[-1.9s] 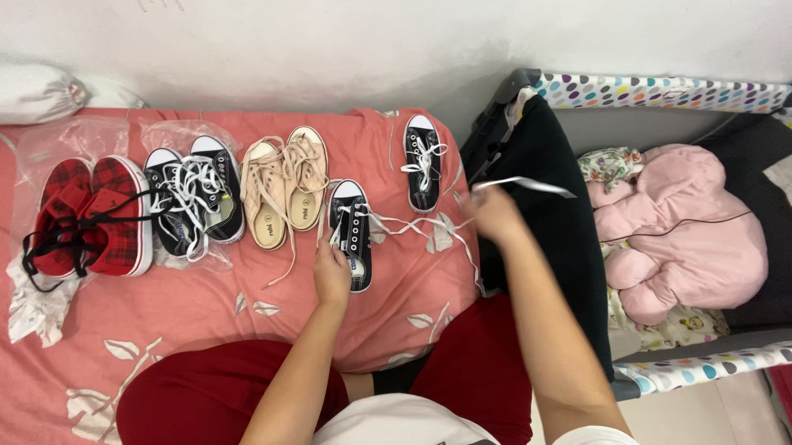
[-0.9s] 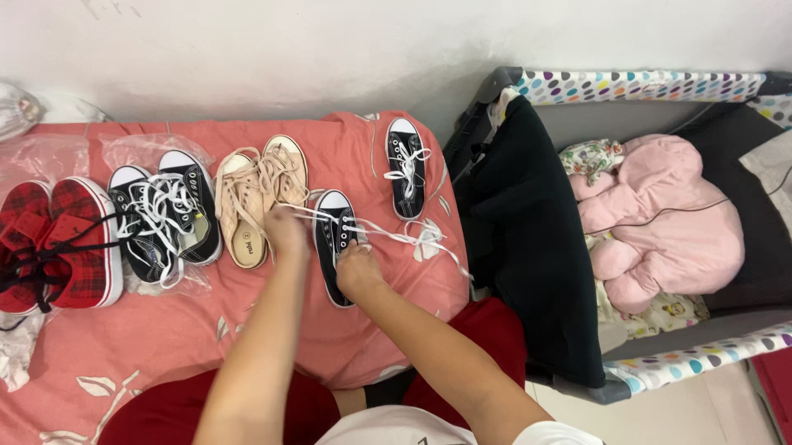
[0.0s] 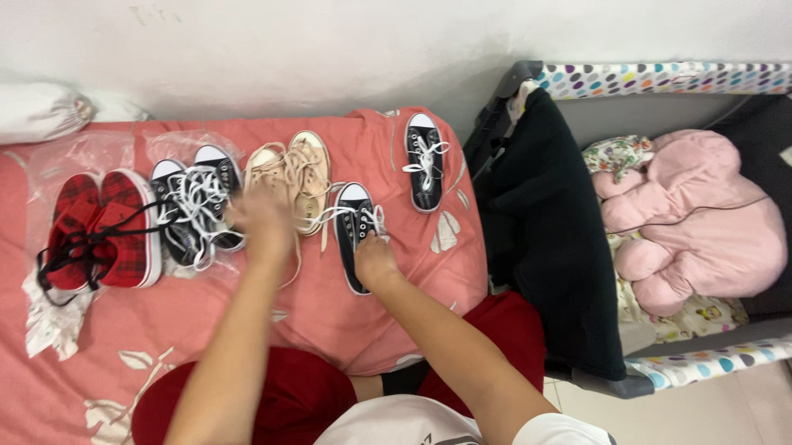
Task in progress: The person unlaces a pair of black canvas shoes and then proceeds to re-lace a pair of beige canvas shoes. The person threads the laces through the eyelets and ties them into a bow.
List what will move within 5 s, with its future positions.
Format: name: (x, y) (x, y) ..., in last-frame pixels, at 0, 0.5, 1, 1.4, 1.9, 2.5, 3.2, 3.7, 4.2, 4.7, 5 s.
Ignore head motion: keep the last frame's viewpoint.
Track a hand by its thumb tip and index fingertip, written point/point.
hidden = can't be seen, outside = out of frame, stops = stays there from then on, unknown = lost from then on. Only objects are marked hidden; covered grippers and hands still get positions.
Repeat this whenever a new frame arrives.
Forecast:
white shoelace: (309, 220) (271, 220) (307, 226) (253, 235) (305, 221) (315, 220) (338, 214) (451, 187) (462, 196) (434, 200) (404, 178)
left hand: (279, 202)/(262, 190) (310, 208)/(312, 211) (307, 201)/(306, 194) (339, 211)/(341, 204) (379, 238)/(378, 224) (382, 233)/(380, 219) (430, 299)/(431, 292) (403, 240)/(407, 234) (382, 214)/(387, 210) (479, 212)/(491, 209) (355, 169)/(364, 165)
right hand: (366, 252)/(373, 231) (366, 254)/(372, 232) (363, 252)/(368, 231) (408, 274)/(402, 283) (491, 342)/(480, 341) (469, 306)/(459, 308) (384, 219)/(380, 220) (564, 173)/(553, 170) (553, 183)/(547, 182) (433, 218)/(419, 207) (424, 195)/(415, 192)

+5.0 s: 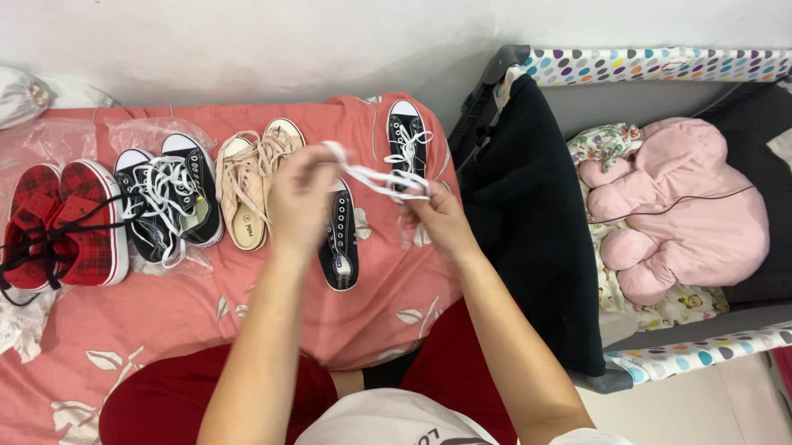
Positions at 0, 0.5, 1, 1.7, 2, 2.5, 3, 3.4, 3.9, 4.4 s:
black canvas sneaker: (339, 236) (339, 236) (343, 232) (346, 109) (357, 134) stops
white shoelace: (386, 180) (338, 247) (350, 252) (343, 128) (355, 156) (359, 164) stops
beige canvas shoe: (282, 158) (282, 158) (282, 158) (282, 158) (282, 158) (282, 158) (282, 158) (283, 177) (292, 191) (343, 238)
beige shoelace: (280, 151) (280, 151) (280, 151) (280, 151) (280, 151) (280, 151) (280, 151) (280, 151) (296, 172) (346, 220)
left hand: (334, 170)/(343, 167) (326, 275)/(322, 262) (353, 289)/(346, 270) (335, 280)/(321, 263) (340, 280)/(327, 262) (340, 281)/(326, 259) (330, 277)/(321, 256) (305, 283)/(285, 259) (299, 276)/(270, 252) (311, 267)/(298, 258)
right hand: (409, 196)/(399, 192) (346, 258)/(344, 235) (363, 289)/(356, 268) (355, 166)/(355, 144) (369, 188)/(370, 170) (365, 201)/(372, 175) (330, 256)/(324, 230) (298, 244)/(290, 224) (318, 241)/(302, 222) (367, 307)/(355, 296)

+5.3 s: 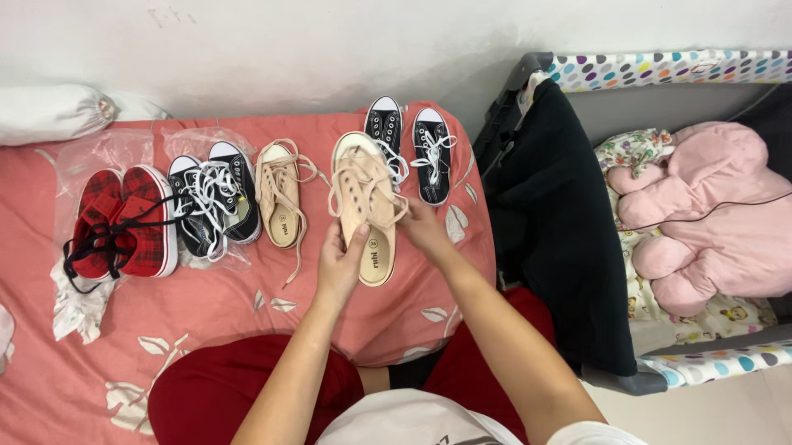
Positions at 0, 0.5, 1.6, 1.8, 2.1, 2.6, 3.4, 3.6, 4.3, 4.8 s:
beige canvas shoe: (365, 208) (373, 252) stops
beige shoelace: (375, 198) (405, 216) (388, 193) (345, 239) (355, 228) (371, 196) (366, 210) (372, 197) (372, 231) (370, 215)
left hand: (363, 228)/(359, 215) (378, 266)/(363, 257) (327, 219)/(333, 215) (338, 224)/(338, 220) (345, 219)/(349, 222) (277, 226)/(284, 220) (344, 212)/(348, 230) (295, 214)/(302, 232) (326, 225)/(327, 225) (352, 222)/(348, 219)
right hand: (390, 214)/(387, 202) (437, 176)/(434, 186) (466, 169)/(467, 168) (413, 218)/(414, 191) (371, 215)/(371, 229) (468, 162)/(465, 179) (380, 195)/(373, 207) (444, 172)/(441, 184) (408, 204)/(412, 192) (383, 214)/(394, 219)

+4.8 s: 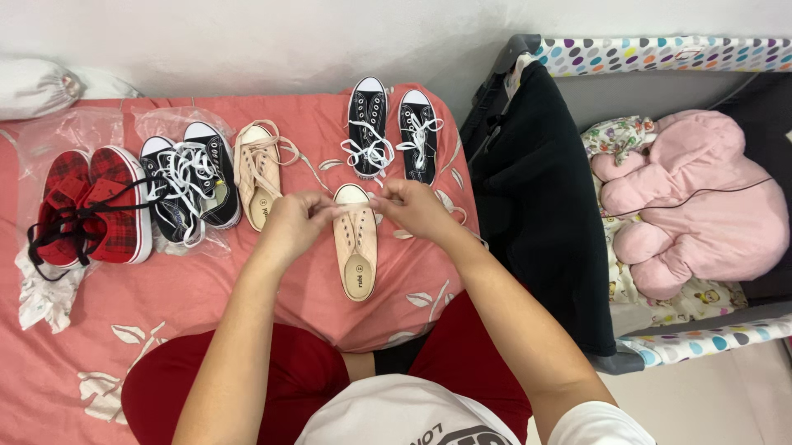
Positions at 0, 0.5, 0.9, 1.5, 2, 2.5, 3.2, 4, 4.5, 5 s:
beige shoelace: (356, 206) (359, 213) (340, 215) (342, 247) (340, 244) (345, 245) (349, 241) (349, 244) (358, 219) (370, 202)
left hand: (338, 214)/(333, 211) (352, 215)/(350, 207) (337, 217)/(334, 211) (323, 218)/(323, 214) (322, 218)/(320, 215) (331, 224)/(328, 222) (340, 222)/(336, 221) (339, 224)/(337, 223) (325, 229)/(325, 218) (367, 201)/(371, 197)
right hand: (370, 206)/(382, 211) (358, 213)/(357, 209) (336, 210)/(336, 205) (362, 232)/(357, 224) (373, 227)/(365, 220) (369, 226)/(361, 219) (357, 225)/(356, 217) (353, 225)/(354, 219) (392, 214)/(397, 210) (374, 203)/(377, 194)

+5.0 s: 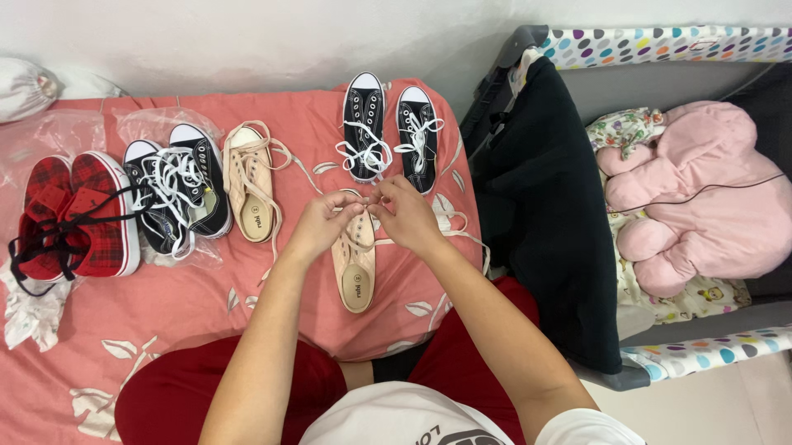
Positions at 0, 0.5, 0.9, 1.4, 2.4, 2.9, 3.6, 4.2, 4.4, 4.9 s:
beige shoelace: (365, 208) (365, 210) (370, 217) (364, 221) (368, 221) (379, 222) (396, 257) (410, 173) (412, 168) (385, 207)
left hand: (362, 207)/(366, 202) (357, 209)/(359, 205) (364, 206)/(365, 200) (337, 217)/(346, 208) (331, 233)/(331, 223) (346, 223)/(344, 215) (334, 235)/(343, 233) (379, 205)/(385, 208) (345, 195)/(358, 194) (386, 208)/(387, 204)
right hand: (370, 210)/(373, 200) (371, 211)/(374, 204) (361, 251)/(369, 244) (375, 232)/(379, 227) (385, 239)/(385, 235) (390, 260)/(388, 259) (417, 198)/(419, 198) (451, 131)/(456, 122) (491, 134)/(495, 129) (380, 205)/(380, 199)

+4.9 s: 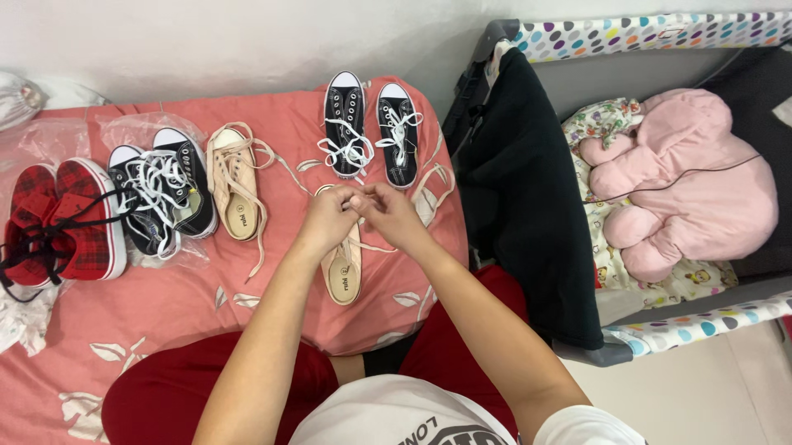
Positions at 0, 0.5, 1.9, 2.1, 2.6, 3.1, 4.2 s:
beige shoelace: (365, 201) (357, 197) (350, 221) (349, 221) (351, 220) (350, 219) (327, 218)
left hand: (366, 202)/(366, 199) (351, 196)/(357, 197) (340, 222)/(343, 220) (342, 221)/(343, 219) (339, 224)/(342, 217) (343, 225)/(343, 220) (307, 221)/(302, 221)
right hand: (359, 200)/(360, 195) (361, 198)/(363, 202) (356, 215)/(357, 212) (354, 217)/(356, 213) (358, 219)/(360, 214) (355, 217)/(356, 211) (336, 232)/(339, 213)

